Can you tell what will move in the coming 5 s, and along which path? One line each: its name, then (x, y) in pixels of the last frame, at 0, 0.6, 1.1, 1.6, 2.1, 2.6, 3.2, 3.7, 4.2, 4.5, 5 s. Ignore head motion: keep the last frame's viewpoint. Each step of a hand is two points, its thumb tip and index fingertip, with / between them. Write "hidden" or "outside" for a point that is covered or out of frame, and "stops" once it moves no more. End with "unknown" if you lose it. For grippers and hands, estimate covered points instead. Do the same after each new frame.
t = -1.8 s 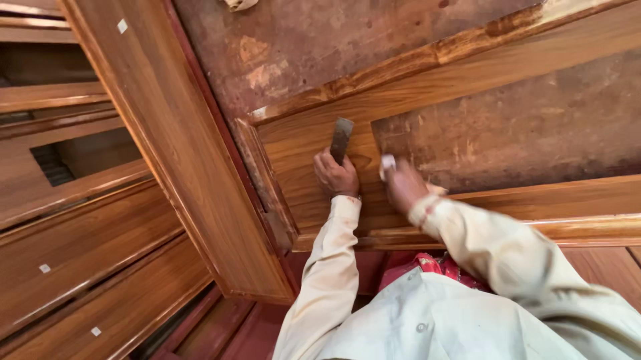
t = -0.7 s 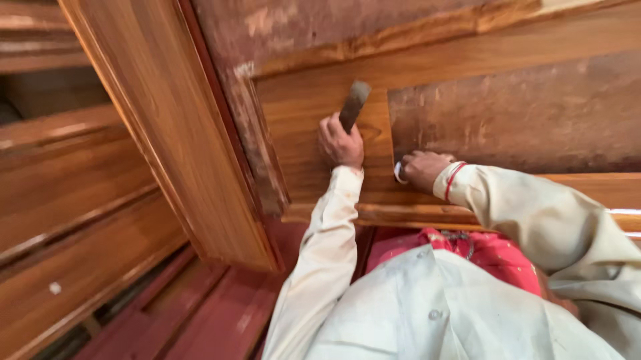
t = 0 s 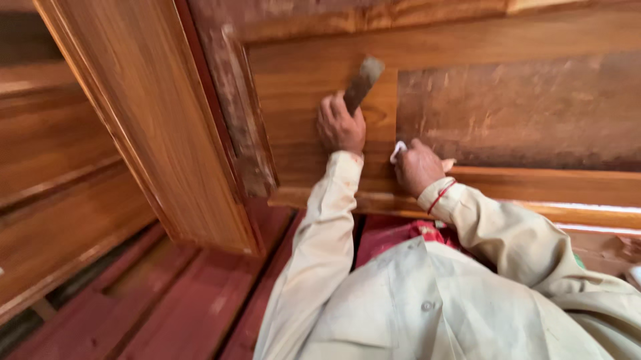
flat metal scraper blade: (360, 89) (358, 78) (359, 86) (359, 84) (367, 80) (376, 77) (380, 73) (387, 67) (392, 69) (390, 66) (387, 60)
stained white cloth rag: (403, 152) (412, 154) (433, 141) (408, 162) (414, 149) (417, 159) (422, 149) (425, 149) (420, 163) (434, 146) (423, 151)
left hand: (353, 98)/(343, 90) (355, 98)/(342, 85) (353, 101)/(343, 91) (353, 98)/(343, 90) (360, 98)/(346, 87) (365, 97)/(351, 86) (370, 94)/(355, 84) (376, 89)/(363, 81) (378, 88)/(366, 81) (381, 89)/(366, 81) (380, 84)/(363, 76)
right hand: (401, 167)/(402, 161) (403, 159)/(404, 155) (435, 157)/(426, 151) (409, 172)/(402, 166) (412, 160)/(412, 155) (421, 175)/(414, 166) (428, 155)/(425, 148) (422, 160)/(420, 154) (419, 170)/(414, 166) (434, 158)/(428, 149) (424, 166)/(416, 155)

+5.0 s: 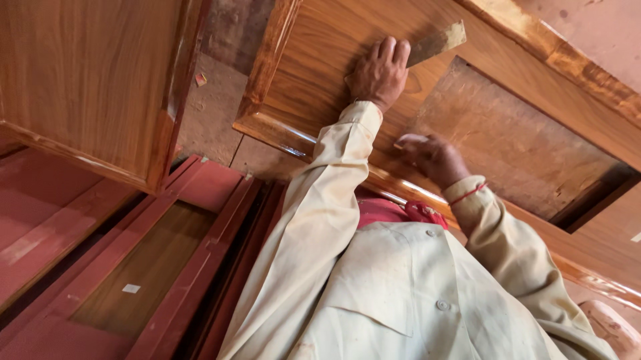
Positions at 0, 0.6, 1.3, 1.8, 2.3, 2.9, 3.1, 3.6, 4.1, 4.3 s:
flat metal scraper blade: (431, 46) (416, 48) (400, 43) (408, 50) (408, 50) (408, 48) (408, 48) (414, 44) (403, 48) (394, 45)
stained white cloth rag: (413, 143) (439, 148) (418, 143) (399, 139) (404, 141) (413, 139) (398, 138) (413, 141) (449, 92) (439, 68)
left hand: (406, 65)/(403, 47) (398, 63)/(396, 46) (389, 57)/(392, 38) (391, 61)/(394, 44) (394, 62)/(396, 45) (393, 58)/(395, 42) (394, 61)/(396, 44) (397, 58)/(401, 40) (392, 58)/(396, 42) (383, 59)/(386, 41)
right hand: (408, 157)/(403, 144) (443, 144)/(442, 126) (417, 151)/(415, 143) (390, 149)/(396, 140) (392, 147)/(394, 144) (393, 142)/(393, 137) (394, 140)/(398, 141) (394, 140)/(380, 145) (445, 92)/(450, 82) (431, 76)/(435, 66)

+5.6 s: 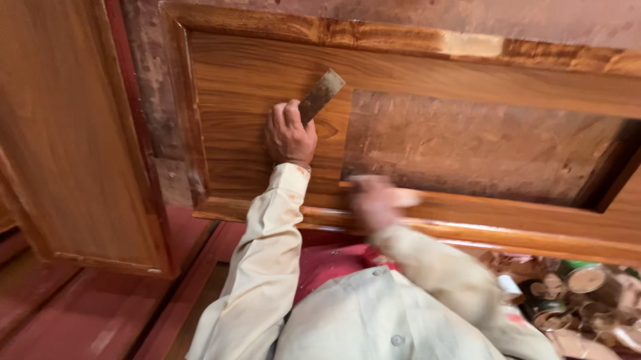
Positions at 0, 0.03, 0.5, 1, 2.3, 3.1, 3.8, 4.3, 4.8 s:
flat metal scraper blade: (317, 99) (317, 100) (319, 98) (313, 102) (316, 82) (301, 253) (393, 279) (384, 286) (392, 280)
stained white cloth rag: (389, 194) (380, 194) (544, 207) (540, 202) (598, 237) outside (621, 179) (626, 180) (624, 187)
left hand: (306, 110)/(297, 99) (306, 110)/(297, 99) (306, 113)/(296, 100) (302, 112)/(296, 102) (308, 99)/(297, 93) (309, 254)/(305, 250) (401, 283)/(393, 280) (392, 290)/(386, 288) (400, 286)/(393, 284)
right hand: (375, 195)/(370, 188) (361, 199)/(359, 194) (503, 197)/(506, 187) (532, 207)/(524, 199) (618, 244)/(622, 220) outside (629, 185)/(620, 176) outside/(636, 168) outside/(615, 192)

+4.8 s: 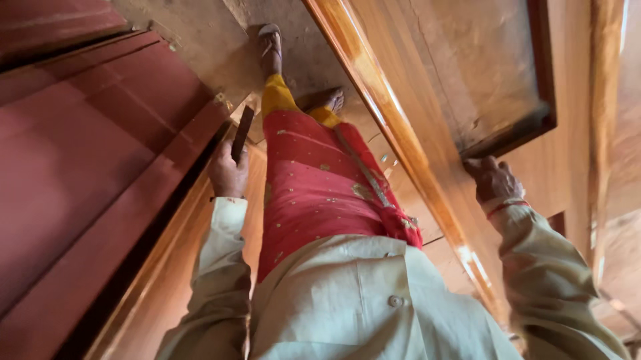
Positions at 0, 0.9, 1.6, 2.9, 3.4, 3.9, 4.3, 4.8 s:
flat metal scraper blade: (241, 136) (240, 124) (225, 132) (217, 23) outside outside outside outside
stained white cloth rag: (474, 165) (569, 130) (462, 155) (446, 136) (423, 99) (509, 100) (520, 57) (526, 80)
left hand: (245, 147)/(238, 141) (246, 139)/(238, 134) (232, 141)/(223, 133) (228, 41)/(216, 31) outside outside outside outside
right hand: (480, 178)/(465, 167) (499, 149)/(505, 136) (466, 164)/(454, 153) (458, 138)/(475, 118) (436, 86)/(458, 92) (530, 83)/(530, 90) (522, 48)/(530, 63) (527, 72)/(537, 84)

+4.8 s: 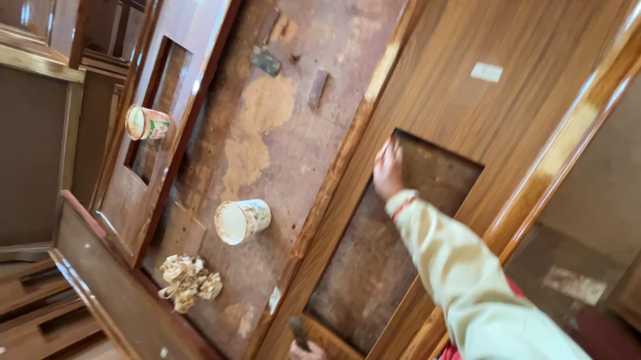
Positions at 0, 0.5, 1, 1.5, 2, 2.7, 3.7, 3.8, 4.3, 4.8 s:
flat metal scraper blade: (299, 336) (301, 336) (300, 337) (300, 333) (302, 326) (325, 342) (351, 260) (360, 262) (356, 264) (359, 268)
stained white cloth rag: (387, 151) (360, 203) (342, 236) (313, 301) (343, 293) (351, 307) stops
left hand: (300, 330)/(293, 333) (307, 339)/(295, 338) (305, 344)/(293, 342) (305, 337)/(292, 335) (308, 330)/(298, 328) (323, 340)/(334, 331) (302, 326)/(286, 318) stops
right hand: (382, 154)/(385, 139) (359, 202)/(369, 180) (338, 241)/(350, 218) (307, 318)/(311, 299) (337, 295)/(340, 298) (337, 314)/(341, 310) (342, 264)/(346, 260) (341, 265)/(346, 261) (347, 268)/(347, 266) (345, 286)/(337, 277)

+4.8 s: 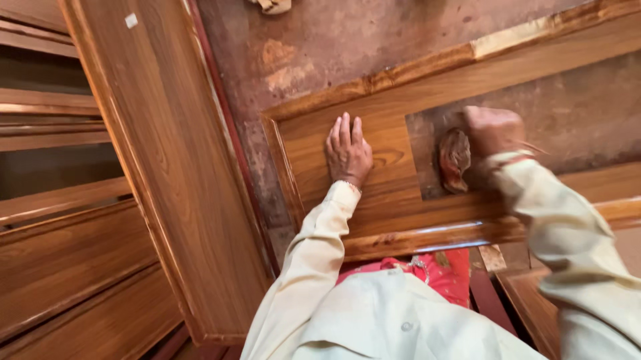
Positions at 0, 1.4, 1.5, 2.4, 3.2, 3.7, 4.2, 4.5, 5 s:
flat metal scraper blade: (501, 134) (485, 138) (467, 123) (415, 153) (413, 155) (416, 147) (443, 155) (470, 128) (483, 127)
right hand: (454, 139)/(458, 123) (456, 124)/(460, 128) (464, 124)/(468, 127) (411, 136)/(402, 130) (415, 132)/(408, 143) (422, 118)/(406, 126) (449, 123)/(433, 137) (449, 126)/(464, 123) (446, 120)/(449, 118)

